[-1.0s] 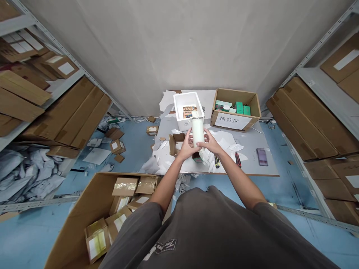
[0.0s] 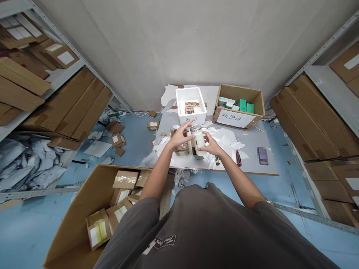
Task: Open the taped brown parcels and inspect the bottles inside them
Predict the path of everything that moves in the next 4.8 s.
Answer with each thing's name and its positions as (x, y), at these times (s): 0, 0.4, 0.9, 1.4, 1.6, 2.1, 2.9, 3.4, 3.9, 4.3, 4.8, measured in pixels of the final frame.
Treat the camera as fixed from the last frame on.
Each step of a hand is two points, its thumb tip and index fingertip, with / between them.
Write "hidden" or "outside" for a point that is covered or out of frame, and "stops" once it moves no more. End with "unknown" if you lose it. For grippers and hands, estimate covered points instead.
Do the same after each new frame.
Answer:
white bottle: (199, 140) (195, 143) (196, 144) (198, 148) (200, 151) (199, 149) hidden hidden hidden hidden hidden
green product box: (195, 152) (195, 152) (198, 152) (199, 150) (199, 151) (199, 149) (200, 152) (201, 152) (201, 152) (202, 145) (222, 118)
left hand: (196, 137)/(194, 122) (191, 139)/(193, 128) (191, 142)/(192, 132) (198, 152)/(199, 143) (202, 155)/(200, 148) (198, 150)/(197, 145) (199, 154)/(200, 150) (199, 156)/(200, 150) (200, 157)/(197, 147) (201, 151)/(196, 141) (218, 124)/(215, 112)
right hand: (198, 149)/(200, 131) (201, 151)/(200, 137) (200, 150)/(200, 148) (202, 151)/(202, 150) (203, 152)/(203, 150) (203, 151)/(203, 147) (202, 153)/(201, 149) (202, 155)/(201, 150) (200, 157)/(202, 147) (201, 147)/(204, 140) (221, 121)/(226, 113)

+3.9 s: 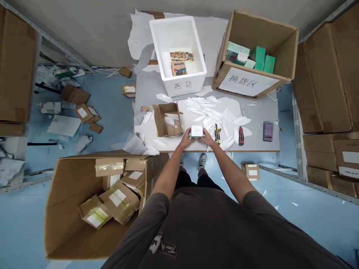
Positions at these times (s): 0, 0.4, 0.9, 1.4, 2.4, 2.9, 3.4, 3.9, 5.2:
green product box: (197, 132) (199, 126) (230, 85) (242, 34) (237, 52) stops
small open cardboard box: (168, 120) (168, 120) (168, 120) (168, 120) (168, 122) (175, 124) (191, 120) (287, 152) hidden
left hand: (196, 139)/(192, 126) (198, 135)/(191, 120) (226, 98)/(221, 76) (245, 33)/(235, 11) (164, 130)/(165, 120) (166, 141)/(168, 140) (180, 141)/(182, 140) (270, 167)/(271, 167) (160, 184)/(144, 175)
right hand: (197, 139)/(198, 127) (199, 131)/(202, 120) (234, 94)/(241, 78) (259, 30)/(265, 16) (172, 118)/(171, 102) (180, 143)/(183, 131) (195, 145)/(200, 132) (278, 179)/(292, 172) (188, 169)/(181, 153)

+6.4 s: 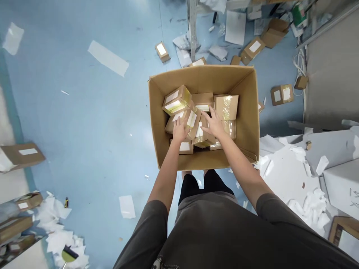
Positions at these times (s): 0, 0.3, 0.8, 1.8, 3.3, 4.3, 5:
taped brown parcel with white label: (191, 120) (191, 120) (188, 119) (189, 124) (326, 177) (313, 220) (314, 216)
left hand: (189, 130)/(186, 119) (182, 129)/(182, 120) (180, 126)/(177, 119) (190, 136)/(183, 129) (254, 193)/(286, 178) (273, 208)/(294, 208) (273, 200)/(291, 199)
right hand: (200, 129)/(201, 111) (196, 134)/(195, 120) (187, 135)/(191, 123) (194, 146)/(196, 129) (265, 200)/(293, 187) (276, 223)/(296, 218) (275, 218)/(294, 217)

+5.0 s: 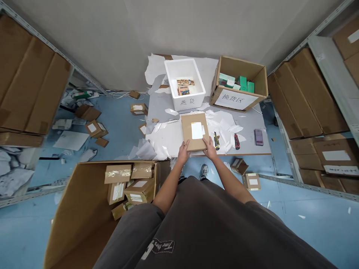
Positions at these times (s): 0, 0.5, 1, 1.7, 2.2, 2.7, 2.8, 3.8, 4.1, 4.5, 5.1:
taped brown parcel with white label: (195, 132) (195, 130) (191, 134) (197, 138) (200, 133) (198, 130) (197, 128) (193, 125) (198, 135) (199, 128) (198, 127)
left hand: (189, 152)/(188, 140) (189, 151)/(189, 139) (192, 153)/(188, 141) (185, 133)/(180, 124) (198, 146)/(193, 134) (195, 145)/(191, 133) (194, 142)/(189, 130) (191, 141)/(192, 134) (190, 133)/(188, 122) (197, 135)/(194, 126) (192, 142)/(196, 134)
right hand: (204, 151)/(203, 138) (202, 148)/(202, 137) (201, 151)/(200, 140) (203, 128)/(205, 117) (209, 143)/(207, 131) (207, 142)/(205, 130) (207, 139)/(205, 127) (200, 142)/(197, 130) (202, 130)/(200, 116) (205, 131)/(205, 122) (207, 139)/(206, 126)

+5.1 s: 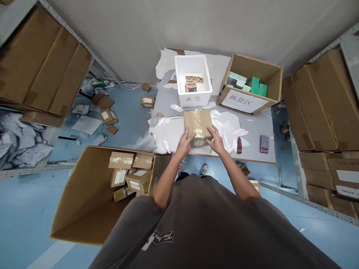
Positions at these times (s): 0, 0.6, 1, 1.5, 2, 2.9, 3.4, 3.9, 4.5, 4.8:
taped brown parcel with white label: (198, 126) (192, 116) (192, 116) (194, 126) (195, 128) (192, 129) (195, 129) (195, 129) (189, 128) (189, 129)
yellow and black utility knife: (218, 147) (218, 147) (221, 137) (225, 136) (219, 122) (172, 119) (191, 143) (204, 147) (216, 136) (217, 130)
left hand: (190, 140)/(195, 133) (191, 139)/(190, 124) (193, 130)/(189, 120) (198, 143)/(192, 134) (190, 135)/(184, 119) (192, 135)/(188, 117) (191, 135)/(187, 117) (187, 143)/(199, 136) (195, 144)/(196, 130) (197, 145)/(197, 129)
right hand: (206, 139)/(207, 126) (207, 129)/(209, 116) (215, 142)/(216, 133) (217, 142)/(218, 139) (215, 129)/(218, 123) (194, 127)/(194, 121) (205, 151)/(202, 143) (209, 150)/(208, 143) (210, 136)/(209, 135) (207, 131)/(206, 130)

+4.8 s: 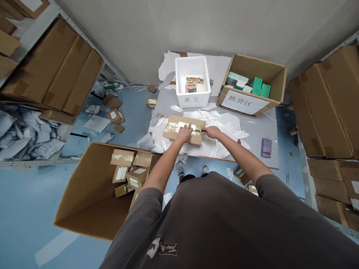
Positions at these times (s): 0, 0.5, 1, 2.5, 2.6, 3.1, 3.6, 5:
yellow and black utility knife: (204, 131) (205, 131) (209, 138) (211, 141) (210, 139) (207, 138) (208, 138) (208, 134)
left hand: (192, 146)/(194, 130) (191, 147)/(194, 128) (193, 147)/(195, 129) (194, 135)/(197, 123) (194, 135)/(198, 123) (196, 135)/(197, 124) stops
right hand: (203, 132)/(202, 131) (207, 134)/(205, 132) (204, 136)/(207, 138) (209, 138)/(209, 141) (208, 139)/(208, 140) (205, 139)/(208, 138) (206, 140)/(209, 139) (207, 137)/(210, 136)

